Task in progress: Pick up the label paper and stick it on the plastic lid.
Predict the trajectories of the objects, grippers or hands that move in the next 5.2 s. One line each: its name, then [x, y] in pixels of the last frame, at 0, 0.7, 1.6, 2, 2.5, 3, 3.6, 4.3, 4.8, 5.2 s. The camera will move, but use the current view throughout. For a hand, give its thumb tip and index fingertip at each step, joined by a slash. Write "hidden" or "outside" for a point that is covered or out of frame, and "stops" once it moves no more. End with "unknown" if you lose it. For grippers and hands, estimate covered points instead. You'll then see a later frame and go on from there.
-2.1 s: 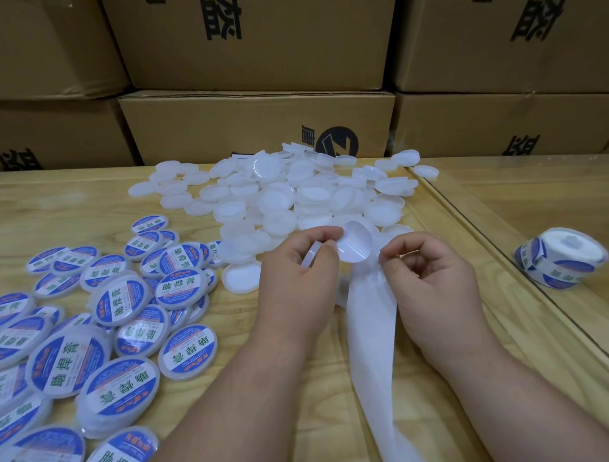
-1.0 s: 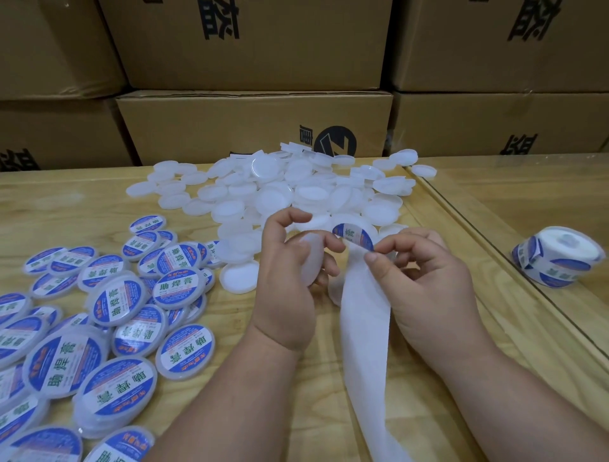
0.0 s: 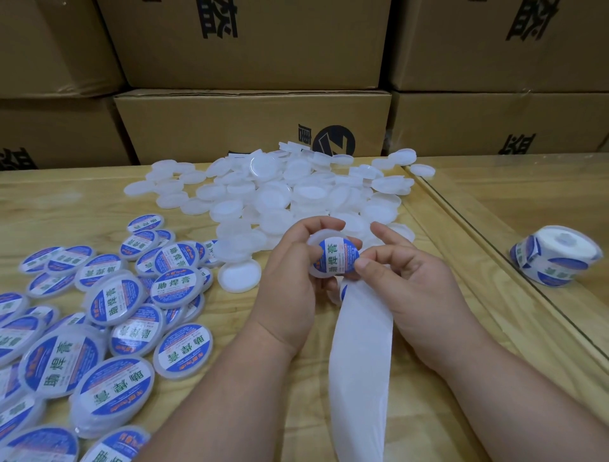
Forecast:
translucent plastic lid: [328, 253] [332, 255] [308, 244] [304, 235] [288, 224] [249, 212] [175, 244] [157, 266] stops
round blue label sticker: [336, 255] [334, 257] [306, 244] [306, 235] [288, 224] [249, 212] [175, 244] [157, 266] stops
left hand: [322, 258]/[346, 232] [322, 267]/[351, 233] [336, 223]/[329, 219] [292, 214]/[299, 204] [286, 232]/[287, 203] [267, 216]/[277, 220] [187, 213]/[207, 208] [292, 247]/[278, 208] [299, 266]/[293, 222] [299, 253]/[278, 238]
right hand: [356, 263]/[346, 265] [354, 264]/[345, 267] [365, 266]/[355, 240] [365, 267]/[355, 241] [365, 264]/[354, 244] [362, 265]/[358, 251] [365, 266]/[357, 255] [363, 266]/[356, 253] [359, 269]/[353, 257] [354, 272]/[350, 261]

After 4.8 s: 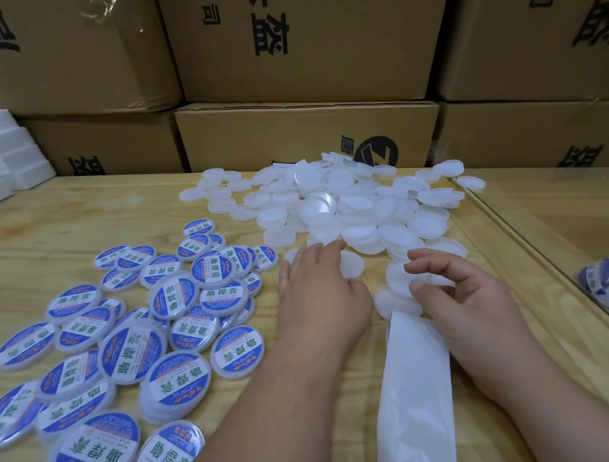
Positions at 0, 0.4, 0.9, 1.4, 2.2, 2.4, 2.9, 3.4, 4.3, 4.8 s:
white label backing strip: [417, 381] [417, 381] [417, 381] [442, 428] [454, 434] [457, 430] [462, 421] [455, 441] [467, 434] [443, 448]
translucent plastic lid: [348, 264] [348, 264] [348, 264] [364, 293] [377, 305] [375, 305] [347, 280] [383, 299] [341, 280] [343, 278]
round blue label sticker: hidden hidden hidden hidden hidden hidden hidden [416, 281] [370, 261] [379, 262]
left hand: [347, 277]/[340, 232] [347, 264]/[325, 248] [346, 265]/[359, 231] [378, 284]/[352, 254] [364, 300]/[351, 264] [394, 299]/[365, 275] [354, 279]/[365, 273] [411, 297]/[413, 270] [353, 262]/[364, 243] [357, 265]/[370, 251]
right hand: [411, 284]/[406, 272] [406, 287]/[405, 275] [416, 295]/[436, 322] [402, 332]/[411, 302] [430, 304]/[433, 271] [430, 296]/[439, 264] [431, 278]/[442, 286] [416, 302]/[422, 324] [431, 289]/[432, 305] [448, 268]/[465, 231]

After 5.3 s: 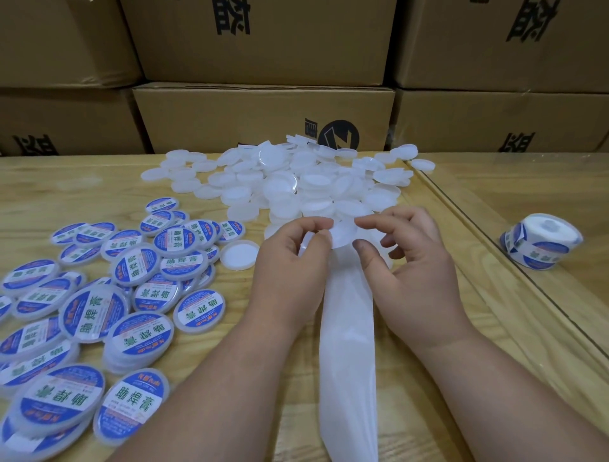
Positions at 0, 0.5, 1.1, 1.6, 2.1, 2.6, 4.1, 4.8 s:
white label backing strip: [347, 343] [347, 343] [347, 343] [347, 343] [347, 343] [347, 343] [336, 333] [332, 331]
translucent plastic lid: [306, 243] [305, 251] [343, 244] [335, 249] [337, 248] [337, 248] [224, 215] [215, 254]
round blue label sticker: [341, 231] [340, 231] [398, 216] [336, 249] [338, 248] [338, 248] [223, 213] [215, 253]
left hand: [323, 232]/[336, 224] [297, 227]/[307, 210] [338, 215]/[353, 222] [315, 224]/[346, 223] [328, 240]/[348, 223] [334, 265]/[348, 223] [247, 211]/[247, 196] [289, 235]/[291, 199]
right hand: [357, 245]/[355, 222] [349, 249]/[354, 249] [397, 232]/[388, 236] [355, 250]/[348, 263] [359, 253]/[349, 265] [357, 253]/[350, 263] [332, 268]/[347, 284] [354, 244]/[355, 259]

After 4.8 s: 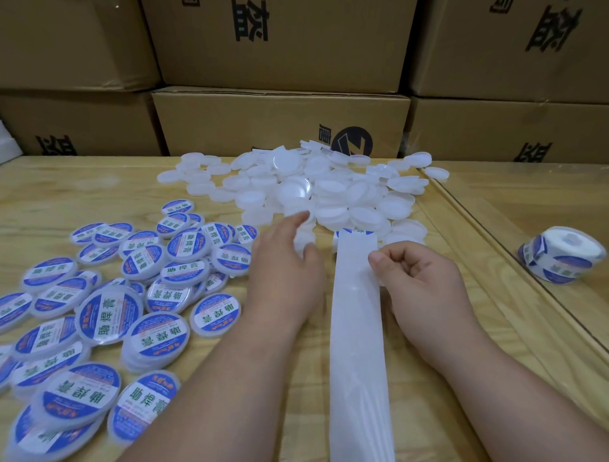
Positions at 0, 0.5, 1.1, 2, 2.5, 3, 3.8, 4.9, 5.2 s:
white label backing strip: [358, 343] [357, 342] [368, 343] [381, 341] [385, 341] [391, 345] [391, 337] [377, 350] [377, 350]
translucent plastic lid: [304, 241] [313, 248] [291, 236] [328, 248] [334, 251] [335, 251] [306, 238] [326, 248] [331, 250]
round blue label sticker: hidden hidden hidden [363, 237] [367, 240] [366, 245] [330, 236] [360, 254] [373, 238]
left hand: [306, 241]/[307, 205] [314, 256]/[308, 221] [310, 216]/[312, 205] [350, 249]/[350, 230] [363, 253]/[355, 232] [360, 255]/[355, 233] [316, 234]/[323, 217] [339, 253]/[350, 234] [331, 226]/[346, 231]
right hand: [371, 253]/[372, 268] [372, 249]/[384, 240] [381, 266]/[376, 273] [387, 277]/[369, 279] [364, 254]/[360, 265] [371, 262]/[354, 255] [401, 254]/[398, 257] [374, 259]/[373, 251] [378, 252]/[382, 254]

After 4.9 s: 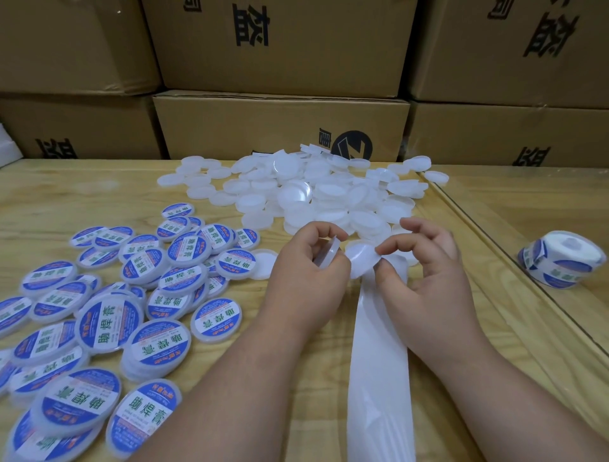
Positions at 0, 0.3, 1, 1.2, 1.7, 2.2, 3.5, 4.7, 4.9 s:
translucent plastic lid: [327, 252] [332, 254] [343, 259] [346, 258] [349, 258] [349, 258] [307, 232] hidden hidden
round blue label sticker: [361, 258] [374, 242] [347, 266] [350, 261] [351, 261] [350, 261] [309, 232] hidden hidden
left hand: [339, 257]/[350, 238] [333, 231]/[347, 235] [330, 247]/[370, 235] [331, 239]/[370, 235] [343, 249]/[374, 238] [341, 260]/[375, 239] [295, 220]/[309, 215] [326, 253]/[309, 224] [330, 262]/[320, 232]
right hand: [374, 264]/[374, 256] [378, 257]/[383, 258] [362, 269]/[355, 275] [367, 264]/[358, 270] [366, 263]/[358, 272] [367, 263]/[359, 271] [388, 264]/[384, 242] [374, 256]/[405, 255] [369, 259]/[398, 252]

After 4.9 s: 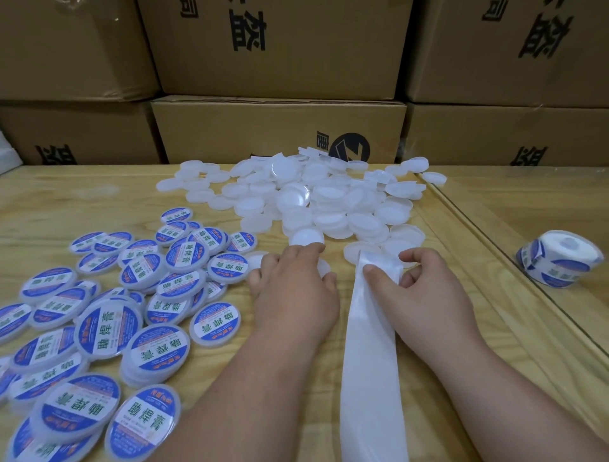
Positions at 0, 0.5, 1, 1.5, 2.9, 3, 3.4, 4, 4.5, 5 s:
white label backing strip: [370, 352] [368, 350] [369, 348] [368, 350] [382, 357] [384, 358] [377, 348] [343, 344] [362, 348] [366, 342]
translucent plastic lid: hidden hidden hidden [153, 260] [113, 269] stops
translucent plastic lid: [323, 268] [314, 280] [306, 292] [306, 292] [322, 261] [316, 247] [321, 253] [311, 249] [325, 262] [328, 260]
left hand: [328, 265]/[318, 235] [320, 265]/[329, 238] [207, 246]/[169, 226] [181, 247]/[142, 249] [330, 258]/[333, 243] [326, 242]/[333, 233] [340, 241]/[337, 241] [346, 240]/[339, 236] [355, 254]/[365, 262] [353, 257]/[363, 246]
right hand: [367, 262]/[396, 254] [370, 263]/[392, 255] [372, 263]/[392, 256] [372, 264]/[391, 259] [386, 268]/[395, 247] [386, 268]/[395, 245] [377, 267]/[385, 242] [368, 263]/[382, 240] [380, 257]/[387, 238] [385, 249]/[377, 251]

